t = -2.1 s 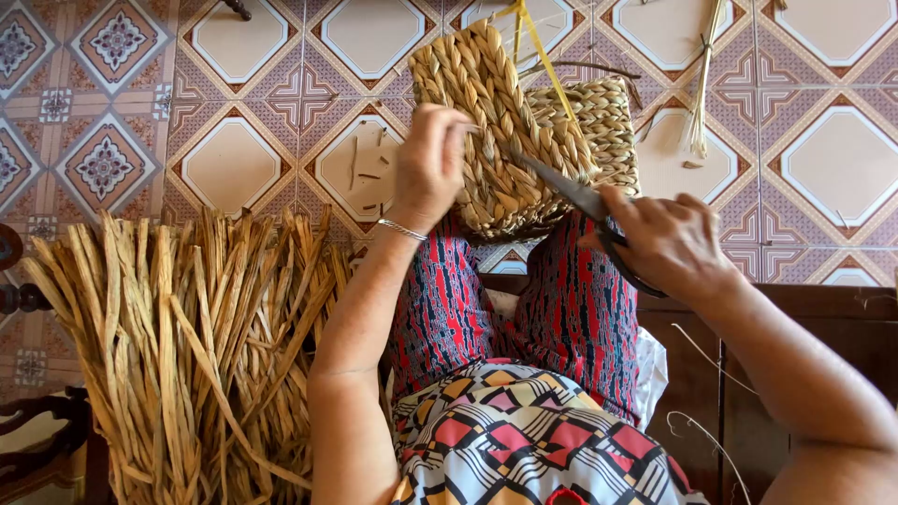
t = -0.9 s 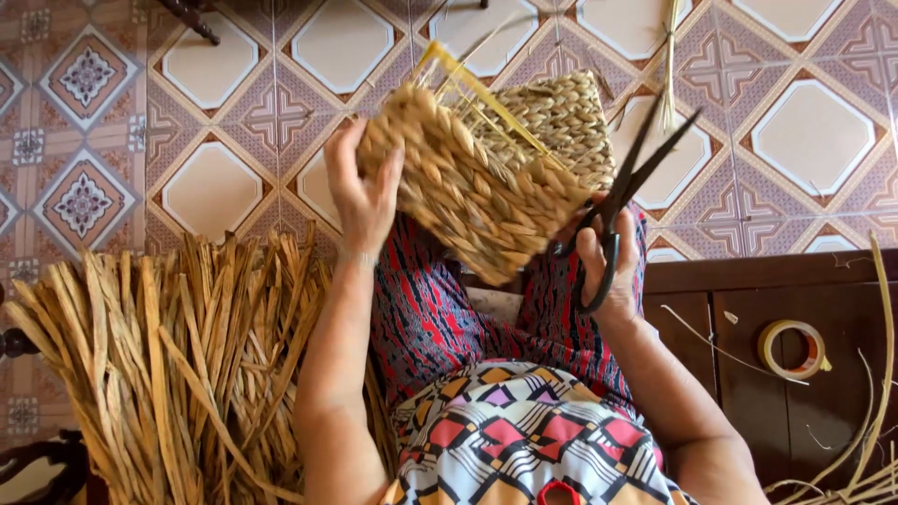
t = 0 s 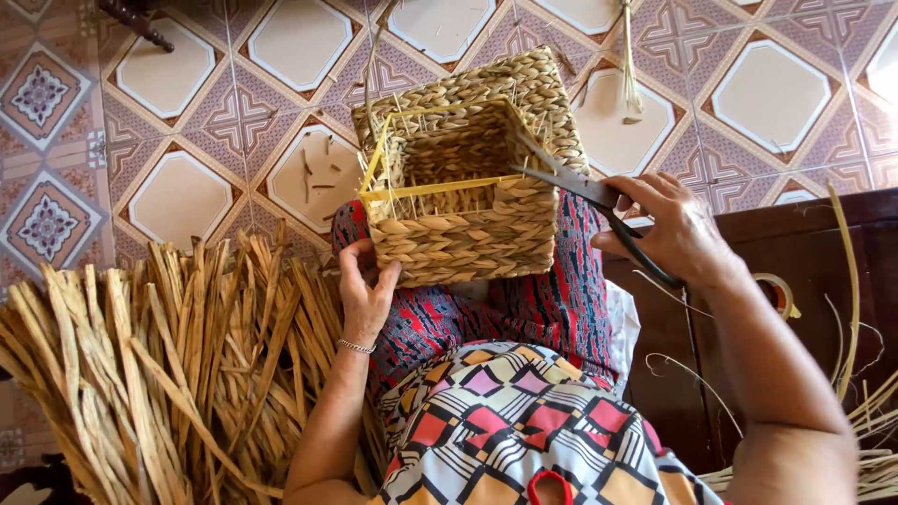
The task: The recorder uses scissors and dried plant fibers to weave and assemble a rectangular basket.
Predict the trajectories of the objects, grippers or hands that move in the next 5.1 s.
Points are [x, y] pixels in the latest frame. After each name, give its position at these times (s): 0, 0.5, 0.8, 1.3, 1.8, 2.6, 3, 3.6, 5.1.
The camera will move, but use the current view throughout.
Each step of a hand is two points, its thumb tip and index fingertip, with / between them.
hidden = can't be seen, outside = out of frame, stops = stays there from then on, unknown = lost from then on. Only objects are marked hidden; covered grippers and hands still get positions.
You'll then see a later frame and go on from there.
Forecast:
unfinished woven basket with yellow frame: [457, 196] [462, 199] [460, 195] [432, 175] [373, 111] [412, 99] [388, 111] [366, 104] [385, 117]
large black scissors: [600, 201] [583, 194] [586, 195] [636, 122] [530, 125] [523, 191] [498, 189] [523, 193] [512, 196]
left hand: [397, 262]/[373, 245] [400, 268]/[378, 251] [402, 265]/[367, 247] [528, 261]/[501, 203] [387, 144]/[339, 110] [323, 42]/[301, 39] [413, 163]/[337, 145] [407, 190]/[368, 146] [437, 229]/[401, 189]
right hand: [596, 246]/[609, 180] [579, 237]/[588, 172] [579, 226]/[594, 184] [619, 128]/[609, 128] [512, 118]/[517, 129] [498, 196]/[504, 183] [482, 213]/[481, 195] [523, 194]/[502, 192] [507, 203]/[519, 217]

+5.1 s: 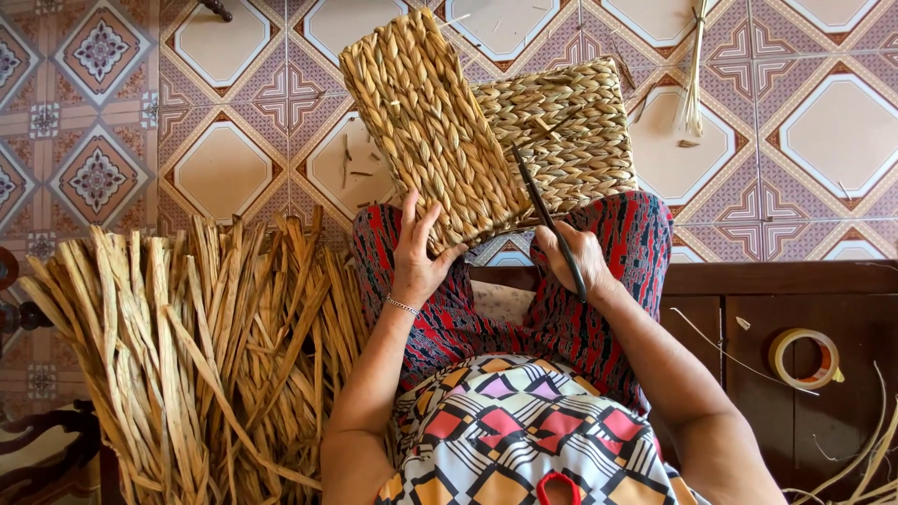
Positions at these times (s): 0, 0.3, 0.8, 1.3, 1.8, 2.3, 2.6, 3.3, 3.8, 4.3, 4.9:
large black scissors: [547, 222] [543, 208] [546, 199] [525, 134] [499, 105] [523, 108] [530, 114] [513, 117] [510, 109] [508, 114] [506, 98]
left hand: [467, 246]/[438, 202] [468, 249]/[441, 205] [468, 251]/[441, 205] [431, 209]/[403, 187] [437, 208]/[410, 183] [420, 159]/[411, 156] [452, 66]/[457, 58] [438, 56]/[453, 57] [438, 48]/[449, 53] [441, 60]/[447, 57] [454, 57]/[444, 49]
right hand: [542, 230]/[550, 244] [539, 220]/[546, 210] [545, 209]/[548, 224] [525, 138]/[529, 160] [497, 106]/[503, 121] [513, 119]/[524, 132] [531, 120]/[533, 143] [504, 145]/[512, 102] [499, 129]/[503, 97] [496, 133]/[503, 99] [509, 101]/[508, 103]

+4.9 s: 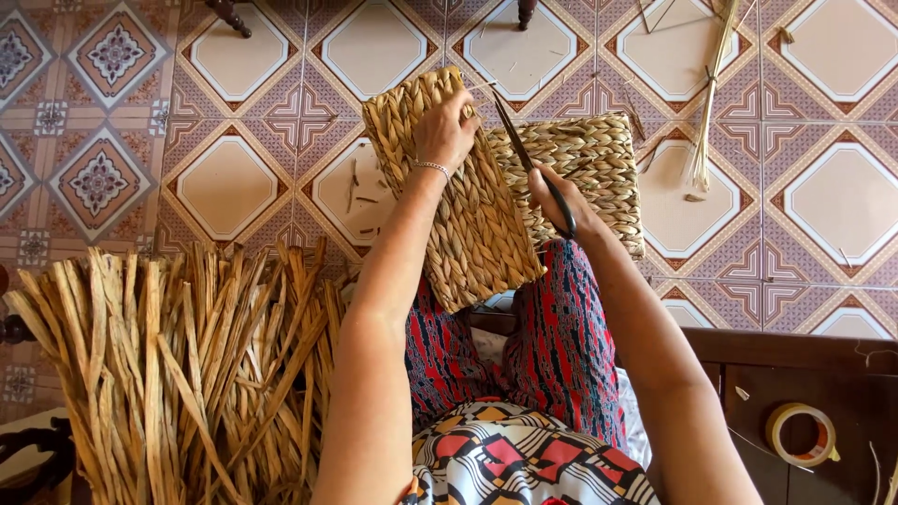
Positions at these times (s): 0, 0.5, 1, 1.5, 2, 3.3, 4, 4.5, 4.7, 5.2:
large black scissors: [529, 164] [506, 132] [515, 136] [581, 168] [497, 312] [467, 298] [628, 288] [694, 347] [614, 302] [464, 237]
left hand: [480, 118]/[471, 109] [483, 123]/[474, 103] [480, 128]/[474, 118] [369, 189]/[371, 187] [415, 246]/[406, 247] [409, 242]/[406, 247] [376, 219]/[365, 215] [417, 141]/[408, 145] [412, 144]/[405, 153] [414, 159]/[407, 168]
right hand: [534, 171]/[530, 166] [506, 142]/[508, 139] [508, 137]/[515, 151] [578, 178]/[573, 183] [513, 315]/[488, 308] [476, 284]/[481, 327] [618, 294]/[614, 301] [672, 348]/[692, 335] [621, 308]/[600, 281] [483, 220]/[447, 242]

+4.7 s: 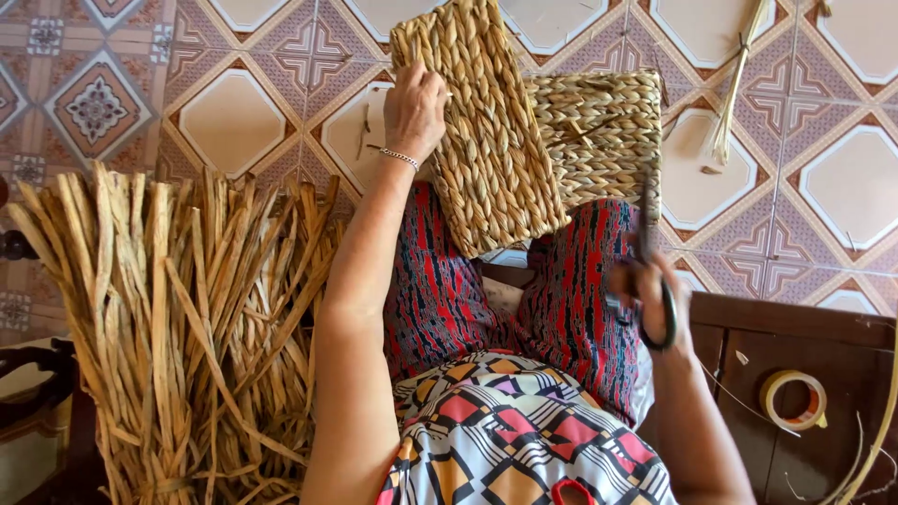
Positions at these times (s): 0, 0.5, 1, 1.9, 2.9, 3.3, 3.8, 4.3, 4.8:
unfinished woven basket with yellow frame: [480, 123] [476, 133] [474, 127] [469, 133] [465, 120] [472, 119] [474, 122] [489, 118] [538, 142]
large black scissors: [644, 260] [495, 184] [493, 173] [493, 141] [450, 101] [503, 93] [583, 168] [637, 218] [764, 188]
left hand: [444, 87]/[436, 96] [443, 104]/[436, 113] [438, 100]/[435, 109] [402, 55]/[401, 62] [403, 27]/[398, 36] [401, 23]/[393, 20] [410, 24]/[405, 46] [384, 19]/[382, 38] [368, 183]/[373, 168]
right hand: [653, 265]/[629, 240] [520, 167]/[477, 190] [506, 152]/[473, 180] [481, 165]/[510, 141] [450, 135]/[472, 82] [493, 130]/[524, 99] [571, 185]/[580, 181] [610, 234]/[610, 224] [687, 186]/[740, 166]

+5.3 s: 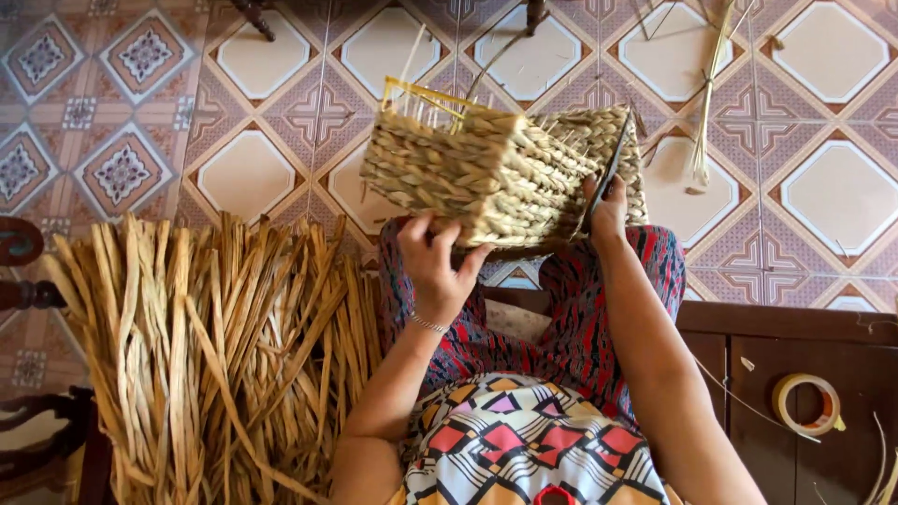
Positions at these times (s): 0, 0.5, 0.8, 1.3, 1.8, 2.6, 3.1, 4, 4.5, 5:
unfinished woven basket with yellow frame: [477, 171] [500, 202] [516, 206] [544, 230] [527, 226] [507, 223] stops
large black scissors: [608, 171] [628, 216] [643, 214] [676, 222] [702, 322] [630, 401] stops
single dried fiber strand: hidden hidden hidden hidden hidden hidden [308, 226] [252, 180] [306, 157] [453, 176]
left hand: [490, 247]/[452, 227] [526, 286]/[516, 263] [436, 195]/[401, 160] [480, 266]/[450, 238] [466, 268]/[434, 247] [304, 300]/[291, 291] [304, 265]/[296, 260] [256, 224]/[247, 213] [223, 271]/[215, 254] [345, 237]/[344, 230]
right hand: [591, 178]/[608, 169] [589, 231]/[622, 214] [594, 226]/[630, 208] [640, 240]/[658, 219] [684, 326]/[724, 314] [658, 349]/[679, 342] [480, 282]/[476, 268] [428, 44]/[432, 63] [311, 126]/[311, 136] unknown

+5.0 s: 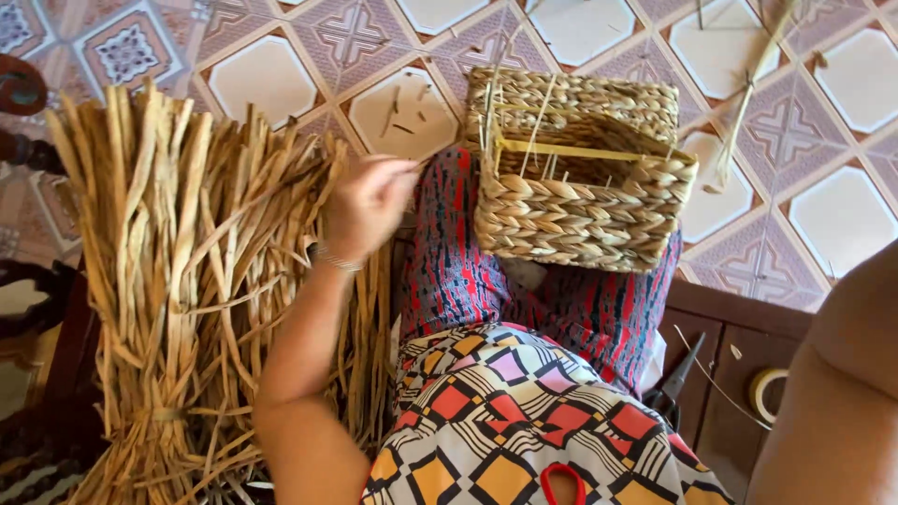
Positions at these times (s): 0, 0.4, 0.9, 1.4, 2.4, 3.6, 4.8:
unfinished woven basket with yellow frame: [582, 189] [582, 189] [587, 205] [583, 209] [592, 216] [611, 155] [576, 219]
single dried fiber strand: [546, 133] [651, 173] [571, 168] [538, 185] [602, 202] [728, 120] [752, 258]
left hand: [406, 177]/[407, 169] [530, 172]/[516, 186] [538, 183]/[530, 184] [479, 197]/[480, 207] [530, 195]/[509, 185] [441, 130]/[434, 114] [591, 301]/[629, 271]

